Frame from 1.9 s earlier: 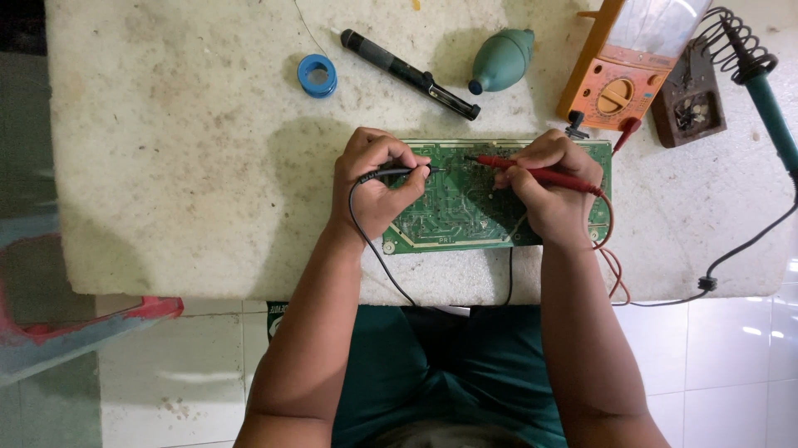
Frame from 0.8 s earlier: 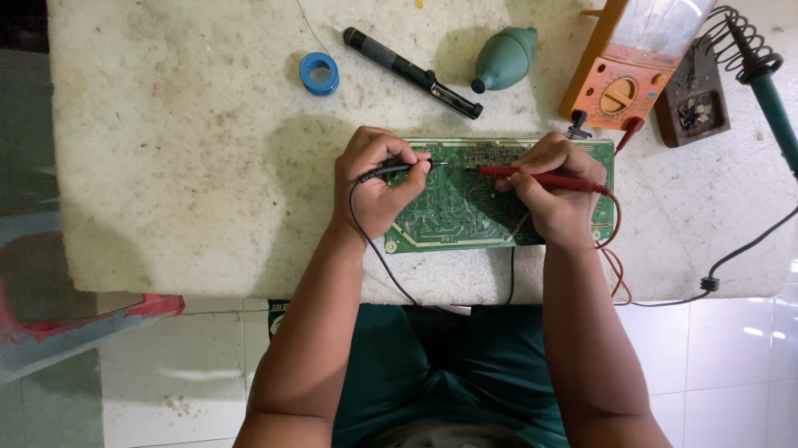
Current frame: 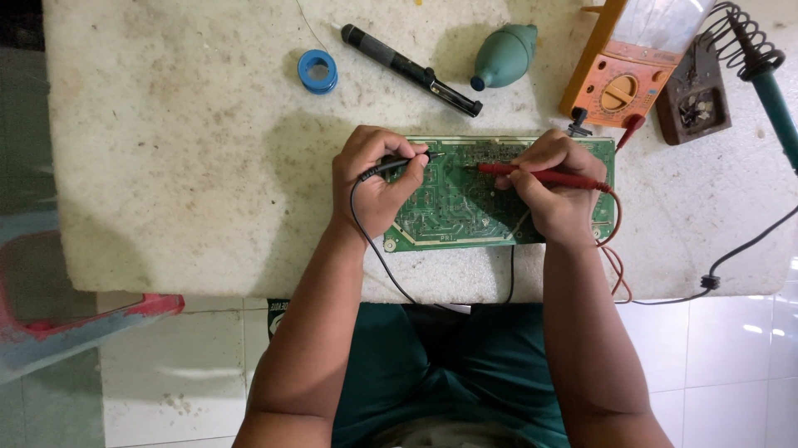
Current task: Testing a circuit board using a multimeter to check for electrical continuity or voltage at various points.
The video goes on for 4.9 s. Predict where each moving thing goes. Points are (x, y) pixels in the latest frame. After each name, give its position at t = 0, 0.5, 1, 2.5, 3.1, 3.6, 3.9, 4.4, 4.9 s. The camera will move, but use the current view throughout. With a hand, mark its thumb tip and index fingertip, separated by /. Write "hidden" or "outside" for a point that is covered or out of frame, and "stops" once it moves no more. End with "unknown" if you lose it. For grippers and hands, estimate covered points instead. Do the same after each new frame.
red multimeter probe: (536, 175) (535, 175) (557, 156) (534, 174) (535, 173) (535, 172) (535, 173) (535, 173) (509, 165)
left hand: (422, 157)/(408, 158) (422, 156)/(407, 158) (420, 156)/(407, 158) (422, 157)/(409, 159) (408, 158)/(393, 166) stops
right hand: (515, 170)/(531, 170) (513, 171)/(530, 169) (530, 155)/(548, 153) (514, 167)/(530, 170) (514, 166)/(531, 170) (516, 165)/(531, 169) (516, 166)/(533, 170) (517, 166)/(533, 170) (493, 161)/(507, 161)

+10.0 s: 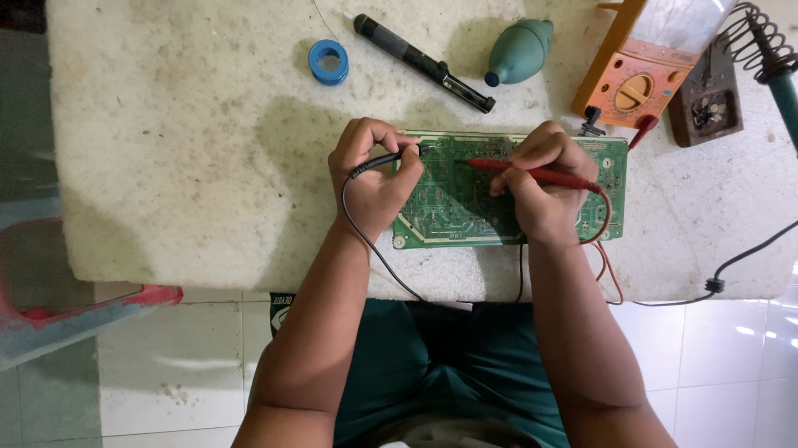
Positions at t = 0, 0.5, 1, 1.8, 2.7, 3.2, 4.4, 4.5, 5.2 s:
left hand: (408, 145)/(392, 157) (409, 146)/(392, 158) (421, 161)/(400, 171) (416, 162)/(398, 172) (417, 163)/(399, 174) (418, 163)/(399, 174) (417, 162)/(397, 172) (415, 160)/(397, 170) (400, 159)/(383, 165)

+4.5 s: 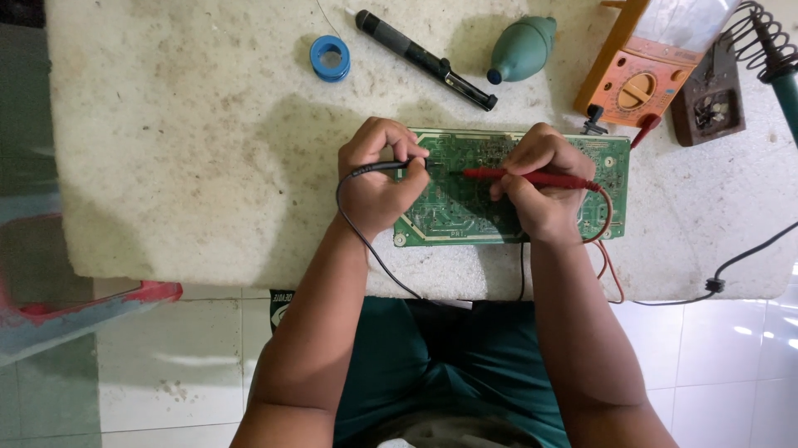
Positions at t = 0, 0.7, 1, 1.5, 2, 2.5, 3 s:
black multimeter probe: (391, 165) (376, 159) stops
red multimeter probe: (525, 178) (525, 177) (524, 177) (529, 177) (528, 178) (526, 178) (656, 223)
left hand: (417, 157)/(399, 167) (402, 156)/(385, 162) (404, 157)/(387, 163) (405, 156)/(388, 164) (406, 156)/(389, 164) (405, 156)/(388, 164) (400, 152)/(387, 158)
right hand: (504, 174)/(517, 175) (504, 173)/(518, 174) (504, 174)/(517, 175) (508, 175)/(522, 175) (506, 174)/(520, 175) (506, 174)/(518, 175) (702, 212)/(702, 214)

